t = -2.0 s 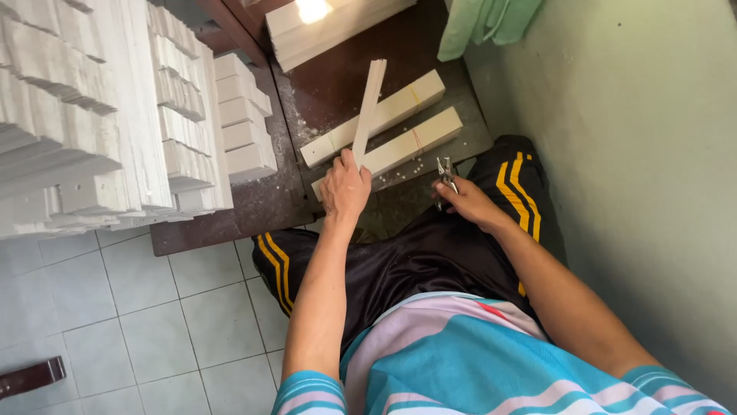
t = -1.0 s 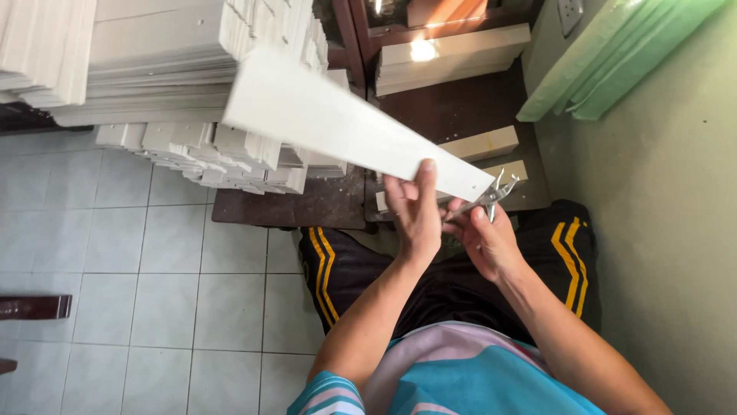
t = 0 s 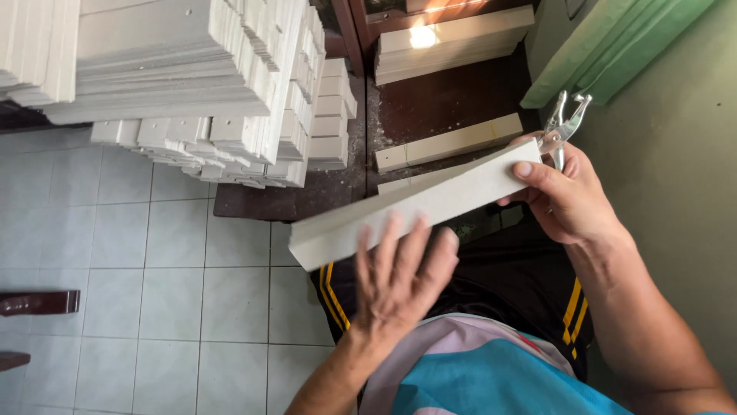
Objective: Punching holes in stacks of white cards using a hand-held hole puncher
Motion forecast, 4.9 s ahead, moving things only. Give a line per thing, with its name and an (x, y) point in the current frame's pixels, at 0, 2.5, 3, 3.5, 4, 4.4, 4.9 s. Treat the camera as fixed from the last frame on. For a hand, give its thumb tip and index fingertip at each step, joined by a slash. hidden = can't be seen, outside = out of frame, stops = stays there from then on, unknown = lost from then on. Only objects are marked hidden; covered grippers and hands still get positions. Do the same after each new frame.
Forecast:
metal hole puncher: (560, 130) (529, 210) (529, 208) (530, 200) (558, 185) (560, 198) (563, 197)
thin stack of white cards: (415, 205) hidden outside hidden hidden hidden hidden
tall stack of white cards: (453, 45) (453, 45) (453, 45) (453, 45) (453, 45) (453, 45) (448, 22)
right hand: (518, 167)/(512, 151) (511, 217)/(514, 217) (510, 217)/(514, 215) (518, 201)/(519, 195) (548, 183)/(548, 181) (543, 193)/(543, 191) (544, 191)/(543, 189)

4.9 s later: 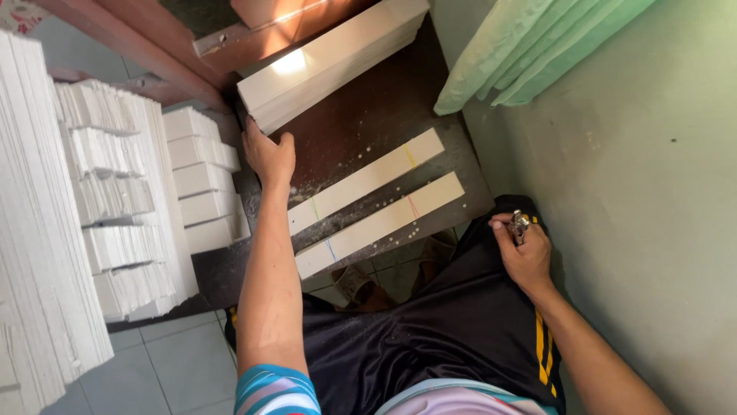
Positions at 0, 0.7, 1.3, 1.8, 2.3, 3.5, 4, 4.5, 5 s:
metal hole puncher: (519, 226) (530, 222) (529, 222) (529, 220) (529, 219) (509, 250) (443, 312) (445, 296) (441, 299)
thin stack of white cards: hidden hidden hidden (378, 31) (349, 114) (335, 242) (342, 241) stops
tall stack of white cards: (333, 62) (379, 51) (384, 55) (318, 125) stops
left hand: (283, 135)/(249, 118) (353, 83)/(324, 35) (354, 84)/(330, 64) (349, 75)/(325, 63) (345, 186)/(313, 166) (363, 267)/(377, 257) (376, 273)/(387, 253) (387, 269)/(392, 254) (388, 270)/(391, 256)
right hand: (498, 219)/(497, 216) (510, 216)/(505, 217) (510, 219)/(508, 218) (510, 218)/(508, 218) (508, 220)/(510, 217) (493, 254)/(493, 248) (436, 326)/(440, 325) (440, 314)/(445, 314) (437, 315)/(444, 315)

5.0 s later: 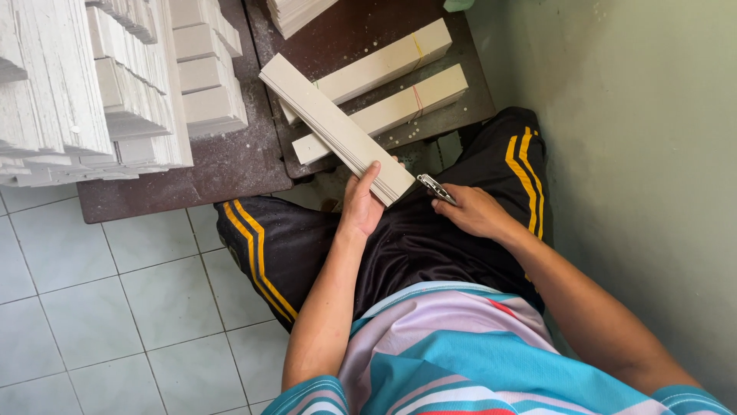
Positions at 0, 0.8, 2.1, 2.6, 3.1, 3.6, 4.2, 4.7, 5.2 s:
metal hole puncher: (436, 190) (431, 183) (421, 167) (438, 169) (423, 180) (413, 176) (415, 172) (431, 178) (427, 182)
thin stack of white cards: (336, 129) (337, 123) (338, 120) (340, 114) (339, 115) (338, 118) (338, 117) (339, 111) (337, 111)
left hand: (384, 161)/(385, 152) (383, 156)/(372, 148) (391, 149)/(374, 144) (380, 139)/(371, 133) (382, 143)/(367, 138) (381, 143)/(366, 138) (383, 148)/(366, 143) (373, 148)/(363, 142) (369, 152)/(358, 148)
right hand: (433, 204)/(439, 208) (434, 199)/(432, 200) (428, 183)/(436, 179) (437, 181)/(450, 193) (419, 193)/(423, 200) (411, 194)/(411, 196) (419, 189)/(429, 190) (431, 192)/(441, 200) (431, 195)/(432, 202)

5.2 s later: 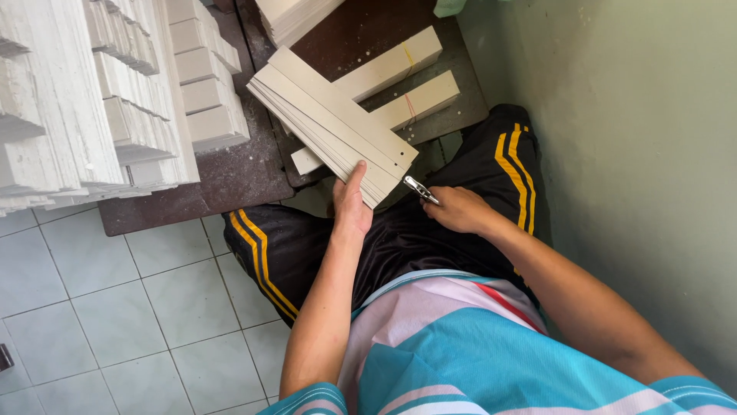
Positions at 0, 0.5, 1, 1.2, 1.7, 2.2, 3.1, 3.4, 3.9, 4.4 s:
metal hole puncher: (420, 190) (403, 186) (403, 185) (406, 183) (423, 184) (416, 191) (401, 191) (404, 186) (418, 184) (411, 192)
right hand: (424, 203)/(427, 209) (402, 204)/(404, 209) (404, 204)/(402, 201) (407, 200)/(407, 197) (423, 201)/(422, 202) (416, 205)/(424, 212) (399, 209)/(398, 206) (406, 202)/(404, 198) (416, 198)/(418, 201) (408, 206)/(413, 213)

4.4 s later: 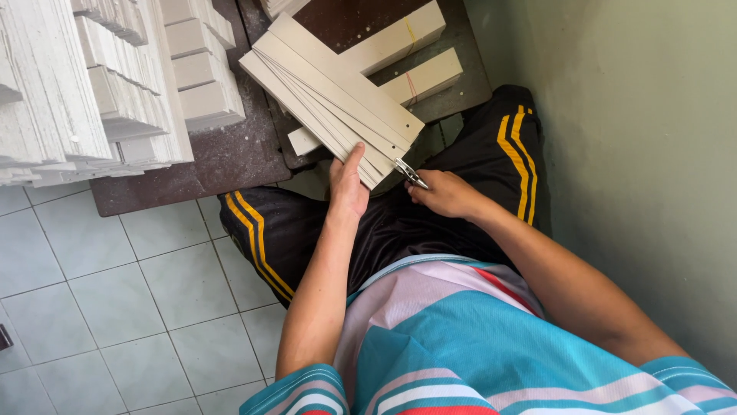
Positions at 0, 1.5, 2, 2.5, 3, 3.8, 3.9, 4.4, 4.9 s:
right hand: (408, 189)/(412, 196) (417, 179)/(427, 188) (411, 187)/(416, 193) (403, 189)/(406, 197) (395, 188)/(395, 188) (416, 178)/(414, 178) (416, 178)/(423, 182) (420, 180)/(427, 184) (403, 188)/(406, 196)

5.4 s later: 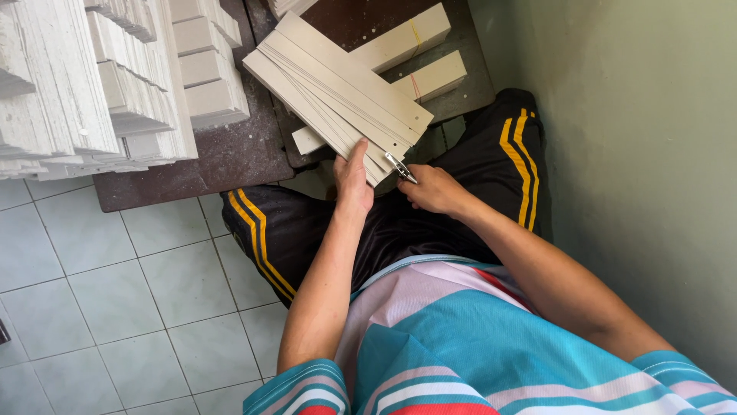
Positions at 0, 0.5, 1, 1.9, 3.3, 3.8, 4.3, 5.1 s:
metal hole puncher: (401, 168) (410, 164) (421, 162) (405, 166) (418, 168) (415, 171) (403, 167) (408, 162)
right hand: (400, 185)/(403, 192) (409, 183)/(407, 181) (420, 176)/(419, 176) (401, 184)/(404, 190) (415, 179)/(425, 187) (411, 187)/(415, 193) (399, 186)/(401, 189) (411, 179)/(418, 178)

